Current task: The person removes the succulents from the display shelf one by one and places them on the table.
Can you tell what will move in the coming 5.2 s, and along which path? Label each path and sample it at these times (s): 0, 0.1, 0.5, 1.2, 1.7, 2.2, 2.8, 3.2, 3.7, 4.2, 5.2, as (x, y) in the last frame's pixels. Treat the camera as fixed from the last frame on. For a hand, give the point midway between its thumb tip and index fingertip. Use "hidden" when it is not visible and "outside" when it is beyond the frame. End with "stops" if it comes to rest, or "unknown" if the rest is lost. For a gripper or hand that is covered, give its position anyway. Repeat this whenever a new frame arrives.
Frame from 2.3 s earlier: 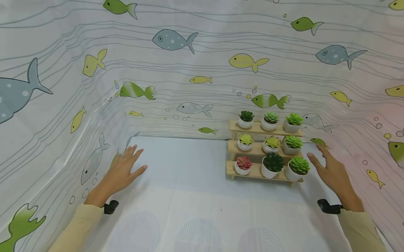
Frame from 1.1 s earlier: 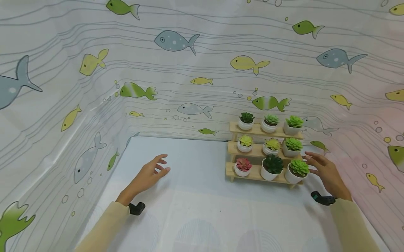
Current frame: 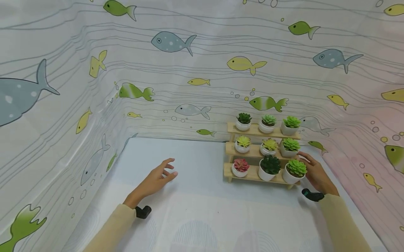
red succulent in white pot: (241, 168) (241, 168) (241, 168) (241, 168) (241, 168) (241, 168) (241, 167) (241, 168) (240, 168) (233, 164) (208, 159)
left hand: (172, 167) (174, 167) (189, 164) (219, 168) (228, 170) (233, 170) (237, 168) (238, 168) (239, 169) (232, 165) (207, 159)

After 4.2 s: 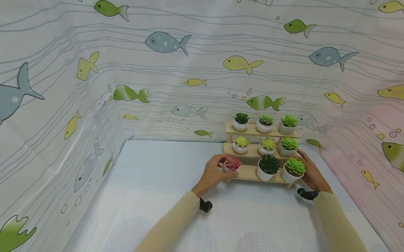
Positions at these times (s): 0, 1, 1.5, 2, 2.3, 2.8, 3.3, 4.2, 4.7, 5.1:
red succulent in white pot: (232, 165) (207, 160) (192, 156) (179, 153) (173, 152) (162, 151) (151, 149) (143, 149) stops
left hand: (230, 166) (205, 161) (190, 156) (177, 153) (171, 152) (159, 151) (148, 149) (138, 149) stops

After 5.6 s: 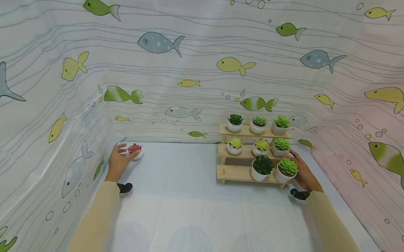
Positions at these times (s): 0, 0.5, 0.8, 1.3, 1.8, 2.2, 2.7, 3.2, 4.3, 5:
left hand: (127, 148) (129, 141) (143, 141) (170, 144) (190, 151) (201, 154) (217, 159) (234, 167) (252, 170) (258, 167)

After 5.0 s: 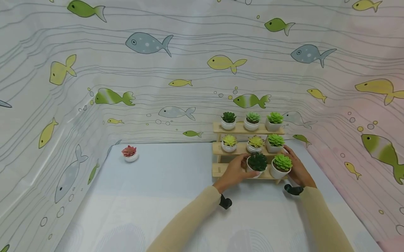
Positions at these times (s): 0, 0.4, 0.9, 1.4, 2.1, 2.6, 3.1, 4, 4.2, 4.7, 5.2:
dark green succulent in white pot: (257, 165) (257, 165) (255, 166) (252, 167) (242, 169) (230, 168) (220, 166) (199, 161) (195, 160) (183, 158) (172, 155)
left hand: (252, 164) (253, 166) (252, 166) (248, 167) (241, 170) (229, 169) (217, 166) (195, 161) (190, 161) (179, 159) (167, 155)

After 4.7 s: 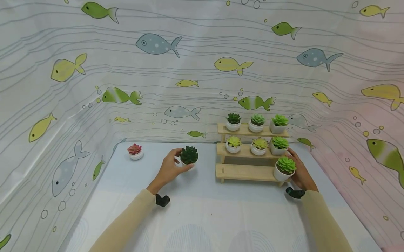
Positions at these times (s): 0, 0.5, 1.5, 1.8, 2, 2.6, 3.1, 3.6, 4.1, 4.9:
dark green succulent in white pot: (188, 157) (178, 154) (161, 150) (157, 148) stops
left hand: (184, 158) (172, 154) (156, 150) (152, 149) (152, 149) (151, 148) (151, 149) (149, 144) (161, 138) (195, 148)

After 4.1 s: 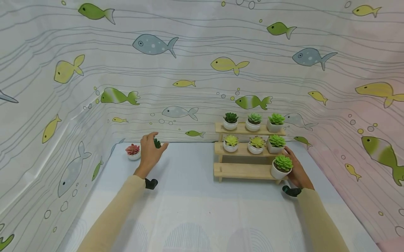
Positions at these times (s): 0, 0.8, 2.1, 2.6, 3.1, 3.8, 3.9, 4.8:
left hand: (158, 138) (193, 148) (244, 168) (260, 168) (269, 168) (278, 166) stops

